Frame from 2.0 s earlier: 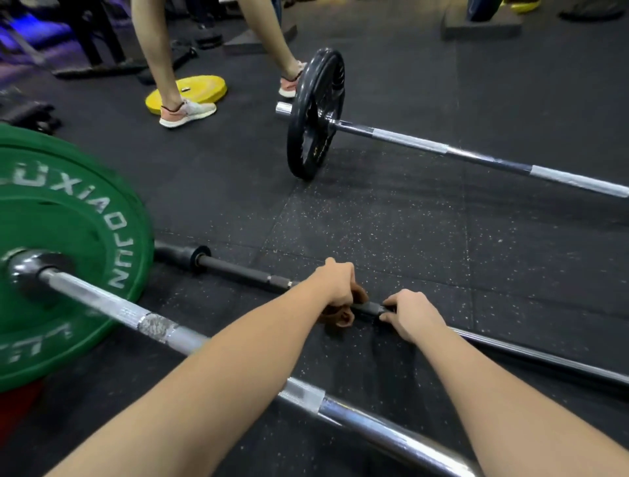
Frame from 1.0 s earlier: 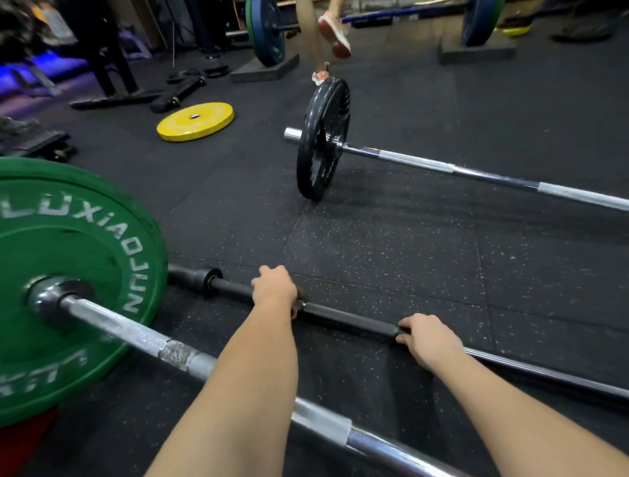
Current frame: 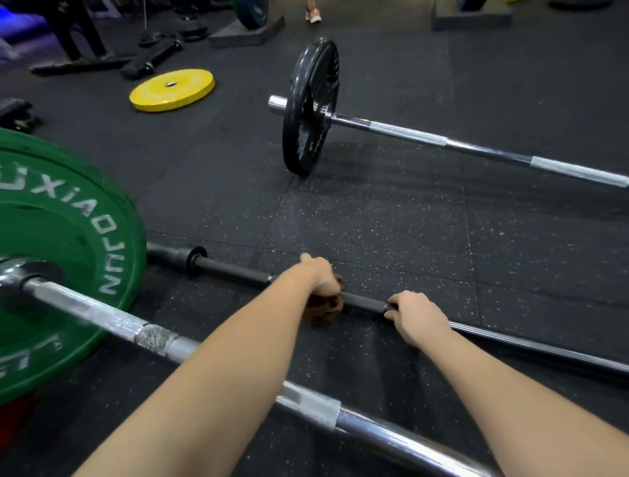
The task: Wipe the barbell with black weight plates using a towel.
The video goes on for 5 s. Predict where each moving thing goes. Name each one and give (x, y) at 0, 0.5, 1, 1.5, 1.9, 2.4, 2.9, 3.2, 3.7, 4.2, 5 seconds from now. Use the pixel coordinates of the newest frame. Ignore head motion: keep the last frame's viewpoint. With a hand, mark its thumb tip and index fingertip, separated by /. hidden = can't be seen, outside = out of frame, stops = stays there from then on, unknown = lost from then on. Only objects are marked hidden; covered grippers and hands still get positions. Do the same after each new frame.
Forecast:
brown towel: (324, 303) (297, 279) (279, 273) (251, 278) (223, 268) (216, 265) (257, 277) (227, 267) (240, 273) (219, 264) (239, 276)
left hand: (336, 285)/(316, 272) (288, 293)/(287, 269) (273, 292)/(277, 255) (243, 289)/(247, 262) (221, 265)/(224, 259) (217, 246)/(227, 253) (257, 276)/(257, 258) (221, 271)/(217, 262) (233, 269)/(234, 257) (212, 265)/(206, 259) (240, 277)/(241, 268)
right hand: (390, 311)/(389, 307) (344, 313)/(350, 295) (342, 301)/(343, 291) (345, 301)/(345, 292) (347, 302)/(343, 293) (348, 301)/(344, 296) (347, 300)/(343, 291) (347, 301)/(343, 293) (346, 301)/(351, 298) (342, 303)/(345, 304) (344, 299)/(347, 294)

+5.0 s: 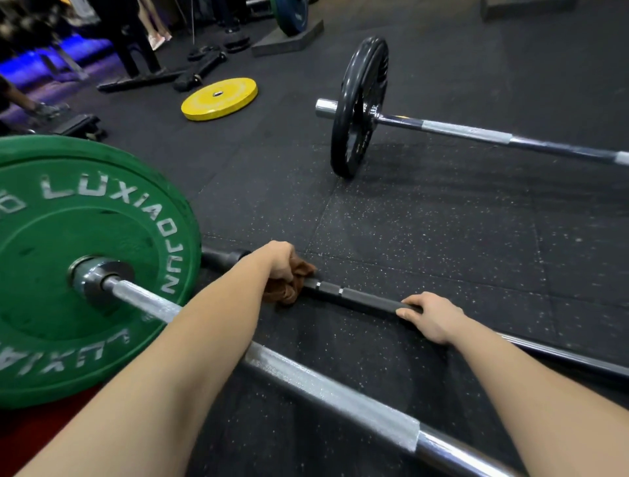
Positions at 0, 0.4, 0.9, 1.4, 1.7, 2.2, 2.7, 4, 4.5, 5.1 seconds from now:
brown towel: (290, 279) (320, 286) (349, 301) (332, 293) (389, 316) (363, 307) (367, 304) (389, 308) (470, 338) (483, 340)
left hand: (291, 281)/(292, 271) (319, 284)/(313, 274) (350, 294)/(351, 281) (338, 288)/(334, 279) (393, 309)/(387, 294) (367, 294)/(364, 284) (366, 299)/(365, 291) (386, 296)/(389, 287) (476, 322)/(468, 308) (493, 327)/(486, 310)
right hand: (398, 307)/(400, 301) (399, 307)/(400, 303) (398, 307)/(400, 307) (398, 307)/(401, 306) (406, 309)/(404, 306) (399, 306)/(402, 305) (418, 324)/(425, 308) (497, 343)/(487, 326) (500, 347)/(493, 333) (506, 346)/(502, 333)

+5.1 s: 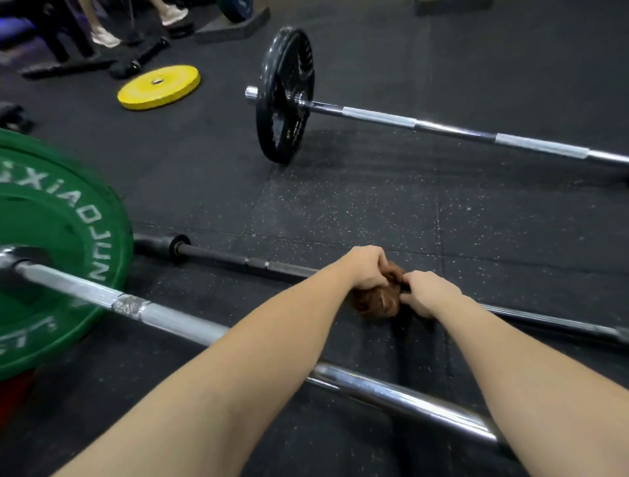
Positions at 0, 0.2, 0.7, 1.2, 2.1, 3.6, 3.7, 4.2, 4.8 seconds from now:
brown towel: (378, 293) (357, 286) (358, 283) (406, 295) (388, 287) (398, 292) (445, 297) (413, 295) (464, 308)
left hand: (385, 282)/(382, 269) (362, 271)/(358, 263) (333, 254)/(340, 249) (342, 290)/(341, 276) (342, 289)/(340, 277) (341, 288)/(340, 276) (341, 288)/(340, 276) (339, 289)/(338, 277) (429, 298)/(422, 280)
right hand: (399, 297)/(400, 288) (392, 300)/(404, 276) (348, 299)/(357, 243) (408, 303)/(406, 281) (394, 285)/(389, 271) (391, 286)/(385, 280) (422, 281)/(431, 281) (410, 290)/(398, 278) (470, 297)/(447, 291)

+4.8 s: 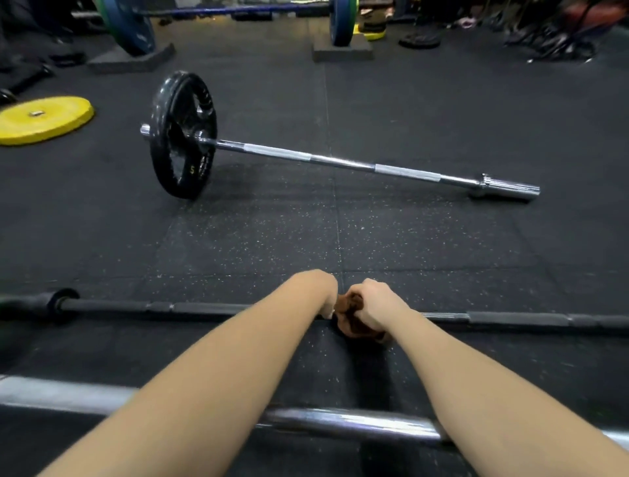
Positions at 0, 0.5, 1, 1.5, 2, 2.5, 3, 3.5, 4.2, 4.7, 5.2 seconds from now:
brown towel: (358, 317) (354, 314) (383, 314) (382, 316) (391, 314) (445, 319) (380, 309) (367, 315) (413, 311) (404, 317) (389, 322)
left hand: (327, 314)/(322, 297) (311, 308)/(315, 303) (307, 309)/(312, 306) (307, 311)/(311, 313) (345, 331)/(338, 306) (344, 343)/(340, 307) (336, 323)/(328, 306) (341, 317)/(338, 309) (345, 315)/(340, 307) (344, 313)/(338, 303) (362, 308)/(343, 306)
right hand: (361, 307)/(344, 304) (357, 309)/(346, 305) (386, 309)/(375, 314) (395, 309)/(378, 305) (404, 311)/(391, 301) (408, 308)/(406, 293) (390, 307)/(382, 291) (379, 312)/(360, 299) (419, 300)/(418, 291) (407, 301)/(405, 289) (394, 305)/(391, 290)

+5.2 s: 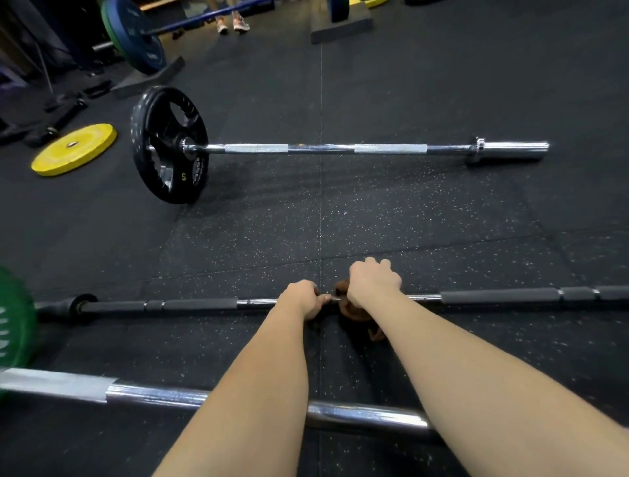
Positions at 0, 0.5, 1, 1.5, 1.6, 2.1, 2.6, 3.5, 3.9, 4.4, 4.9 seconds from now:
brown towel: (355, 307) (361, 312) (422, 308) (421, 305) (421, 304) (437, 306) (422, 310) (435, 294) (458, 288) (476, 287) (455, 289)
left hand: (329, 295)/(316, 294) (329, 302)/(333, 292) (334, 305)/(335, 292) (349, 305)/(349, 290) (345, 305)/(349, 294) (346, 302)/(344, 296) (345, 301)/(346, 296) (344, 302)/(343, 300) (343, 302)/(344, 300) (345, 300)/(347, 293) (347, 302)/(347, 293)
right hand: (357, 290)/(359, 274) (358, 289)/(347, 281) (416, 289)/(413, 280) (415, 281)/(422, 271) (419, 282)/(424, 272) (433, 281)/(448, 268) (418, 303)/(411, 286) (421, 302)/(428, 282) (473, 301)/(465, 282) (490, 299)/(479, 284) (471, 300)/(465, 284)

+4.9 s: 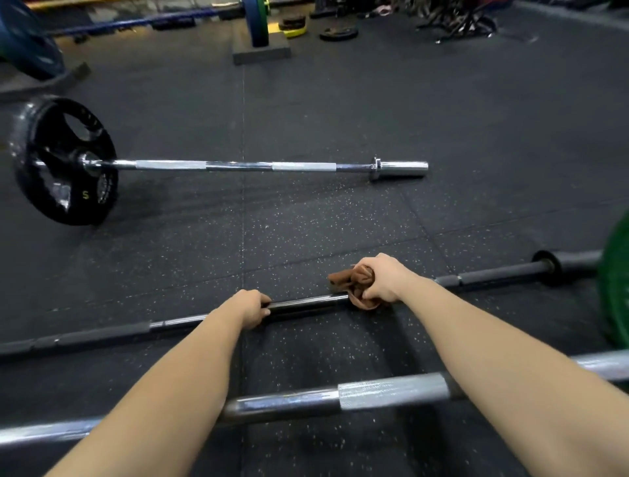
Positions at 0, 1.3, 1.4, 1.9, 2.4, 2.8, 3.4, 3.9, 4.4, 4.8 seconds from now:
brown towel: (357, 286) (367, 279) (390, 273) (374, 277) (379, 280) (392, 280) (378, 285) (422, 272) (469, 266) (397, 283)
left hand: (266, 310)/(267, 302) (345, 297)/(344, 295) stops
right hand: (369, 294)/(364, 281) (381, 295)/(376, 272) (397, 286)/(401, 261) (376, 296)/(376, 278) (396, 296)/(389, 279) (403, 297)/(398, 277) (389, 301)/(388, 281) (422, 286)/(427, 261) (471, 275)/(481, 255) (416, 288)/(406, 271)

